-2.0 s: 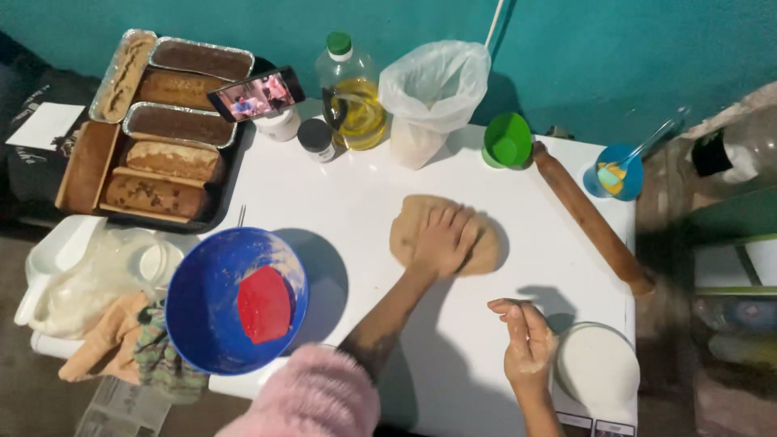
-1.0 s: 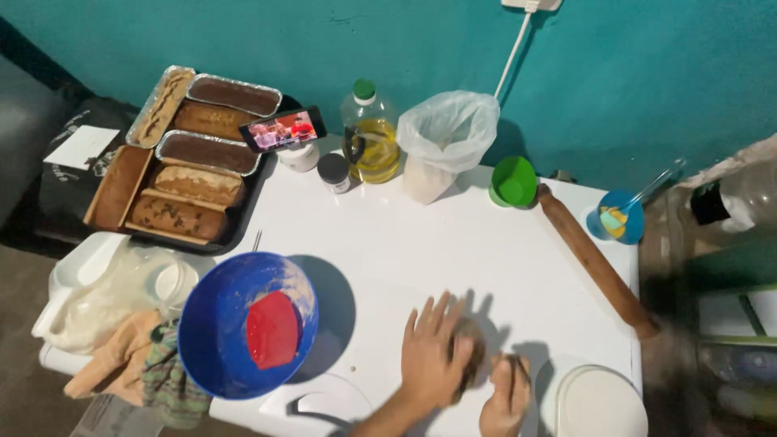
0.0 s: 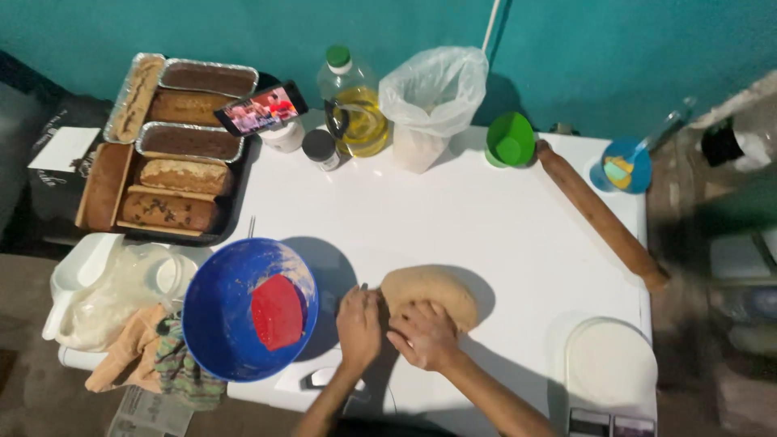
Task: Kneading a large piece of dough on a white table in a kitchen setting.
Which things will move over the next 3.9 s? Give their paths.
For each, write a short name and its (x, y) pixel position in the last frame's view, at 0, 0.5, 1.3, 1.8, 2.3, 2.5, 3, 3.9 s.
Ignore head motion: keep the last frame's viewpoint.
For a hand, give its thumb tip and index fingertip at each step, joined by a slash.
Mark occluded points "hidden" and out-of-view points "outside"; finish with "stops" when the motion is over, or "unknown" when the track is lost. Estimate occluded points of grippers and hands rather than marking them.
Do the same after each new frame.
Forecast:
large piece of tan dough: (429, 301) (448, 282) (446, 230) (441, 271) (442, 271) (453, 240) (440, 302) (451, 212)
left hand: (375, 303)/(375, 292) (404, 277)/(419, 265) (423, 198)/(423, 211) (433, 287)/(429, 293) (453, 220)/(453, 211) (449, 191)/(444, 208) (442, 306)/(439, 315) (436, 191)/(433, 206)
right hand: (398, 340)/(400, 328) (475, 281)/(470, 268) (429, 190)/(443, 197) (443, 292)/(447, 294) (457, 224)/(460, 210) (454, 198)/(458, 204) (450, 311)/(454, 305) (445, 182)/(453, 191)

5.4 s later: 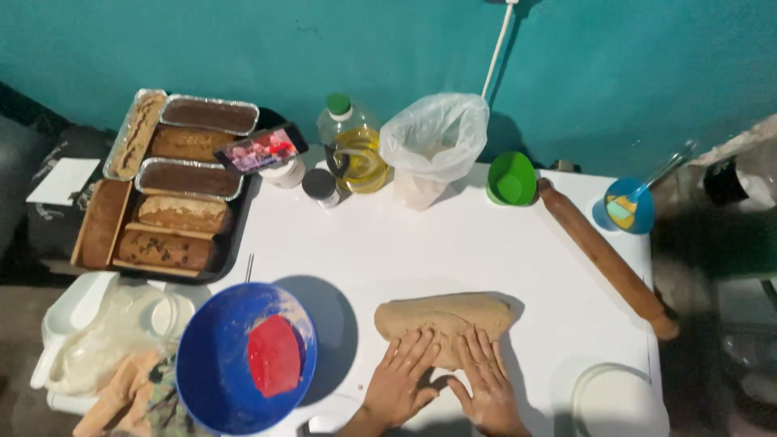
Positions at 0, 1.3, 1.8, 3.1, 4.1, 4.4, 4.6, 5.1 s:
large piece of tan dough: (444, 323) (453, 304) (448, 304) (452, 298) (455, 282) stops
left hand: (438, 385)/(434, 339) (465, 306)/(459, 277) (441, 374)/(444, 335) outside/(439, 397) (435, 345)/(438, 325) (454, 338)/(449, 315) (461, 337)/(456, 318) (471, 341)/(484, 334)
right hand: (451, 371)/(461, 335) (495, 413)/(496, 403) (449, 326)/(455, 292) (433, 317)/(444, 297) (434, 342)/(414, 336) (444, 334)/(419, 325) (448, 331)/(432, 314) (472, 335)/(461, 316)

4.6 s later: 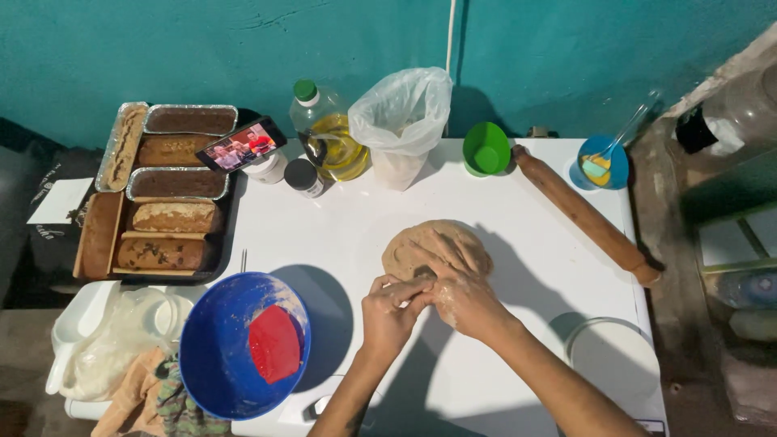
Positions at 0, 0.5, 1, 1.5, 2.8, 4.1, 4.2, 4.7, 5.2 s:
large piece of tan dough: (436, 252) (436, 252) (439, 256) (441, 258) (431, 257) (417, 273) (422, 290) (436, 260) (422, 302)
left hand: (437, 296)/(430, 279) (445, 298)/(455, 289) (462, 299)/(441, 258) (437, 313)/(432, 275) (403, 266)/(393, 234) (408, 247)/(410, 238) (430, 298)/(435, 275) (407, 234)/(410, 232) (352, 288)/(361, 280)
right hand: (425, 293)/(408, 278) (453, 298)/(440, 281) (474, 293)/(466, 265) (444, 296)/(442, 280) (430, 270)/(432, 261) (440, 283)/(441, 275) (463, 293)/(466, 277) (437, 237)/(438, 232) (382, 340)/(382, 320)

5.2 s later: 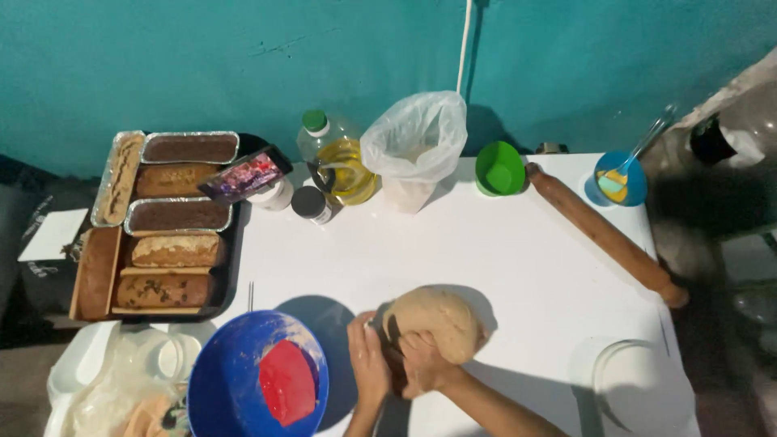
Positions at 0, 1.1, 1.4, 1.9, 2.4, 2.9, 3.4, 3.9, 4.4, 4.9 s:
large piece of tan dough: (435, 327) (469, 315) (454, 272) (468, 285) (449, 343) (418, 277) (451, 320) (435, 331) (412, 267) (433, 335)
left hand: (364, 318)/(372, 307) (378, 328)/(395, 311) (383, 308)/(385, 285) (482, 263)/(466, 234) (434, 393)/(436, 358) (365, 346)/(364, 318) (491, 322)/(467, 275) (427, 369)/(436, 333) (364, 318)/(363, 281) (497, 352)/(470, 299)
right hand: (396, 369)/(396, 348) (416, 332)/(433, 293) (405, 251)/(417, 249) (533, 359)/(515, 353) (441, 376)/(446, 331) (369, 269)/(380, 262) (534, 357)/(520, 352) (442, 373)/(448, 315) (386, 251)/(400, 237) (548, 396)/(541, 390)

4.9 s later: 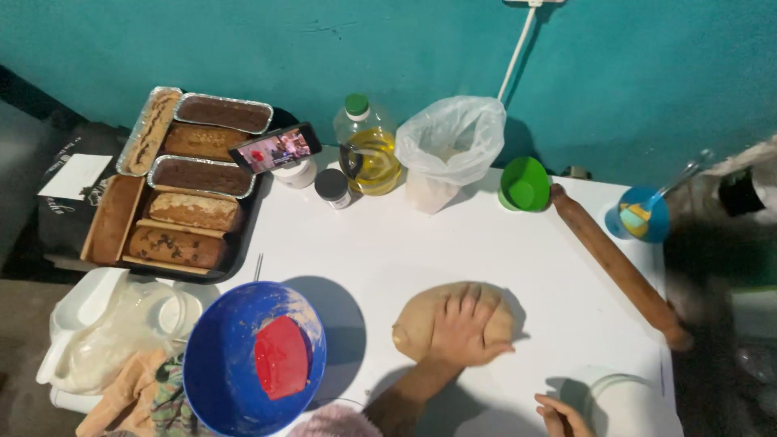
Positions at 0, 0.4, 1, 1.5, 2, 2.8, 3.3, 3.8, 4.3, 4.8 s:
large piece of tan dough: (452, 322) (475, 305) (463, 315) (467, 310) (495, 274) (408, 273) (411, 330) (458, 305) (469, 283) (456, 299)
left hand: (514, 346)/(493, 292) (490, 323)/(490, 297) (391, 398)/(410, 384) (487, 314)/(473, 278) (457, 243)/(464, 242) (348, 375)/(356, 363) (342, 396)/(339, 380) (391, 378)/(375, 350) (505, 291)/(497, 258) (346, 389)/(362, 370)
right hand: (550, 404)/(543, 397) (535, 363)/(537, 343) (396, 308)/(406, 299) (511, 370)/(504, 363) (544, 286)/(538, 273) (383, 281)/(394, 272) (371, 351)/(379, 334) (467, 306)/(477, 297) (539, 357)/(553, 340) (414, 344)/(422, 302)

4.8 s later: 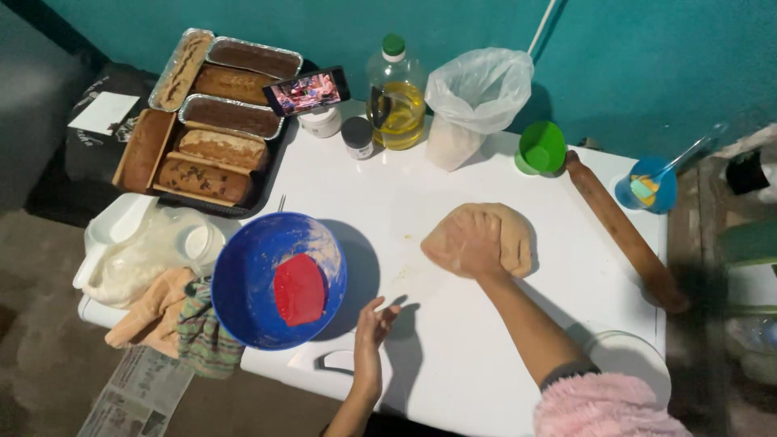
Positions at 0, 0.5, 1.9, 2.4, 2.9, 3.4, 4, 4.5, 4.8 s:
large piece of tan dough: (481, 240) (506, 264) (497, 249) (511, 271) (501, 293) (514, 222) (502, 271) (508, 255) (524, 225)
left hand: (367, 308)/(382, 297) (514, 272)/(499, 231) (458, 253)/(457, 221) (500, 295)/(503, 260) (505, 298)/(509, 271) (478, 182)/(485, 182) (409, 284)/(420, 276) (478, 243)/(477, 212) (538, 214)/(540, 196)
right hand: (434, 279)/(447, 240) (497, 331)/(506, 310) (460, 263)/(463, 238) (546, 274)/(556, 254) (495, 313)/(500, 298) (485, 214)/(488, 205) (438, 280)/(440, 238) (513, 293)/(528, 277) (545, 275)/(544, 252)

